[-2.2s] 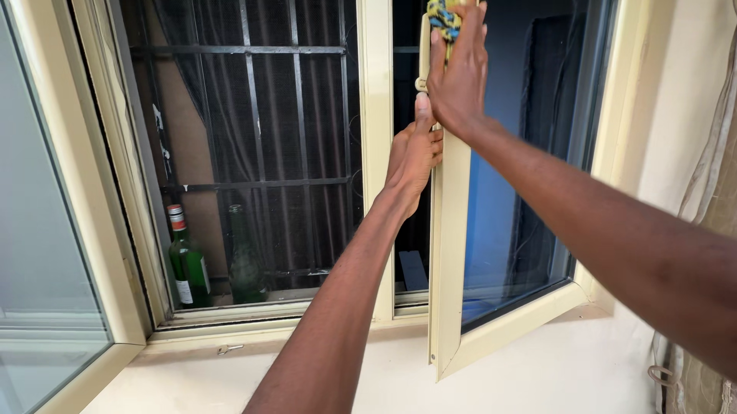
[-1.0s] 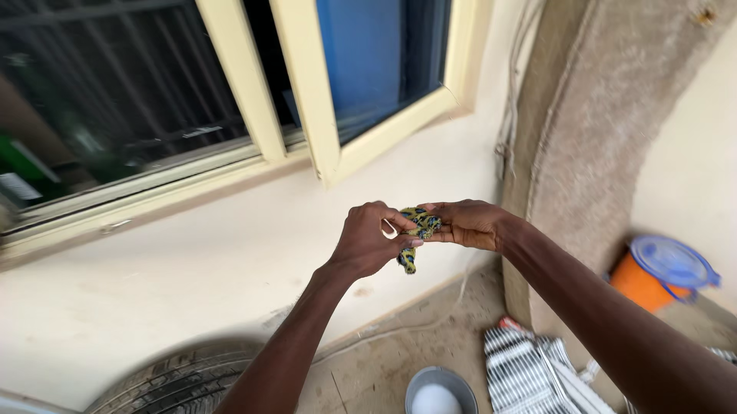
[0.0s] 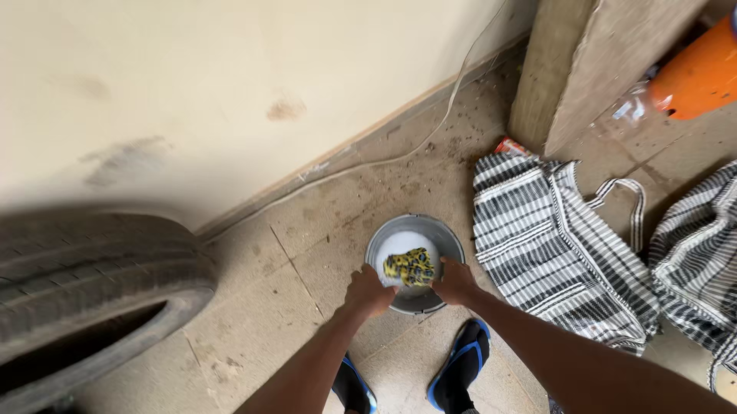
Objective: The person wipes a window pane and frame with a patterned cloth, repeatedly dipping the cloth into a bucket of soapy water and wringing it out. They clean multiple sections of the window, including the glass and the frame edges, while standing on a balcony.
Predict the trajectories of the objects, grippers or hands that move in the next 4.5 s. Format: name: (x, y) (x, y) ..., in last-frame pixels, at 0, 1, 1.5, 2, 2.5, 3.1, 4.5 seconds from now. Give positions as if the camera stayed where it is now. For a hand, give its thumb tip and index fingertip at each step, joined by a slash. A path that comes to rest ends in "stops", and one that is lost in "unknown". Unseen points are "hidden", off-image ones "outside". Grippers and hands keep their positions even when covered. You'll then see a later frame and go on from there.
yellow and blue leopard-print cloth: (410, 268) hidden hidden (407, 259) (406, 250) (409, 251) hidden
left hand: (397, 289)/(369, 272) (396, 302)/(363, 254) (391, 302)/(368, 259) (388, 299)/(376, 279) (390, 292)/(370, 254) (386, 289)/(367, 254) unknown
right hand: (431, 284)/(444, 257) (398, 274)/(401, 266) (401, 265)/(401, 272) (401, 248)/(403, 253) (407, 233)/(400, 236) (408, 239)/(402, 245) unknown

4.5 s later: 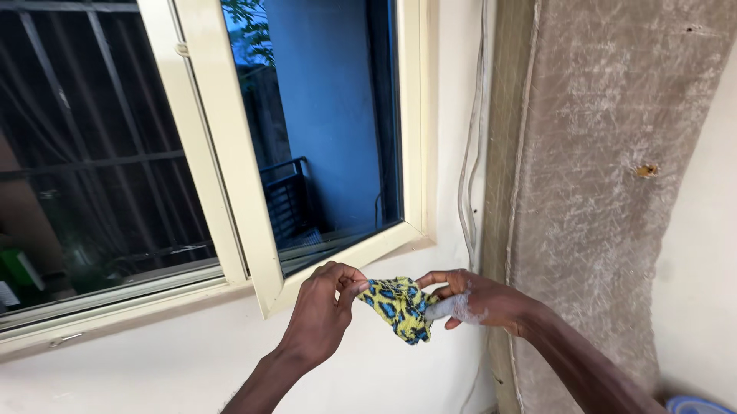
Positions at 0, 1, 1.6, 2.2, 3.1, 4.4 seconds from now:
yellow and blue leopard-print cloth: (400, 306) (322, 228) (320, 232) (294, 240) (372, 230) (302, 175)
cream-framed window sash with blue-tinted glass: (317, 127) (317, 127) (332, 56) (340, 49) (315, 49) (327, 56)
left hand: (369, 284)/(363, 288) (306, 197)/(298, 206) (301, 182)/(292, 201) (338, 150)/(320, 160) (323, 204)/(335, 219) (334, 168)/(330, 182)
right hand: (429, 310)/(422, 289) (335, 181)/(328, 179) (346, 224)/(349, 215) (337, 207)/(328, 188) (375, 171)/(370, 190) (306, 158)/(297, 178)

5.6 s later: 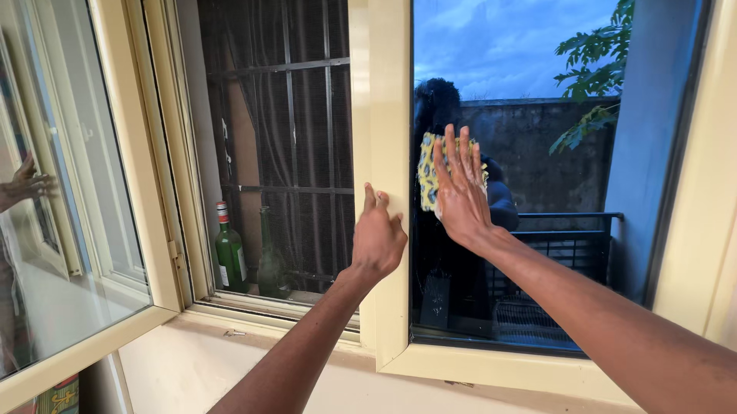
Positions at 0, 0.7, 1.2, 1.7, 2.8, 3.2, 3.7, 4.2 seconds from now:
yellow and blue leopard-print cloth: (443, 173) (489, 83) (494, 83) (487, 103) (458, 159) (462, 177) (470, 248) (469, 267)
cream-framed window sash with blue-tinted glass: (541, 155) (629, 111) (626, 97) (639, 90) (587, 95) (559, 123) (535, 150) (535, 150)
left hand: (397, 219)/(378, 195) (413, 69)/(415, 91) (458, 23)/(485, 42) (505, 63)/(502, 84) (445, 141)/(440, 93) (446, 173)/(420, 109) (429, 220)/(413, 143) (425, 192)/(412, 141)
right hand: (448, 191)/(434, 141) (507, 94)/(509, 60) (515, 89)/(511, 57) (509, 110)/(503, 72) (475, 166)/(457, 134) (473, 189)/(459, 175) (462, 273)/(453, 255) (437, 302)/(428, 261)

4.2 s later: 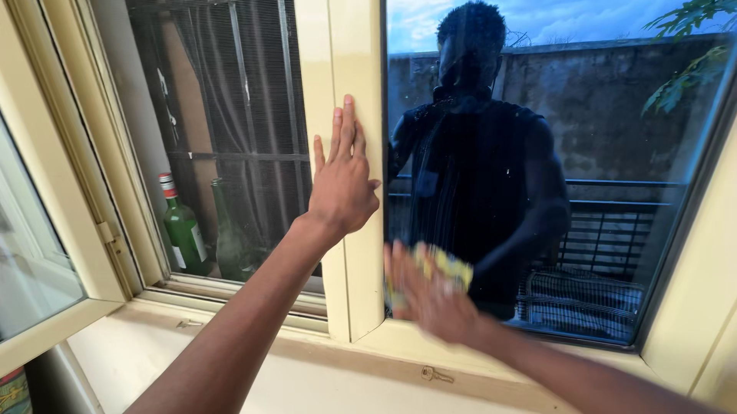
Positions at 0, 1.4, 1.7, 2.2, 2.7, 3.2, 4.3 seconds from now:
yellow and blue leopard-print cloth: (431, 274) (439, 208) (488, 230) (571, 267) (440, 289) (530, 300) (526, 290)
left hand: (373, 185)/(353, 117) (375, 182)/(369, 130) (394, 177)/(372, 138) (413, 211)/(388, 173) (414, 211)/(389, 174) (419, 209)/(391, 172) (429, 203)/(404, 164)
right hand: (394, 317)/(381, 269) (452, 178)/(459, 147) (377, 225)/(395, 185) (600, 245)/(649, 228) (407, 264)/(437, 241) (555, 280)/(599, 306) (505, 290)/(541, 277)

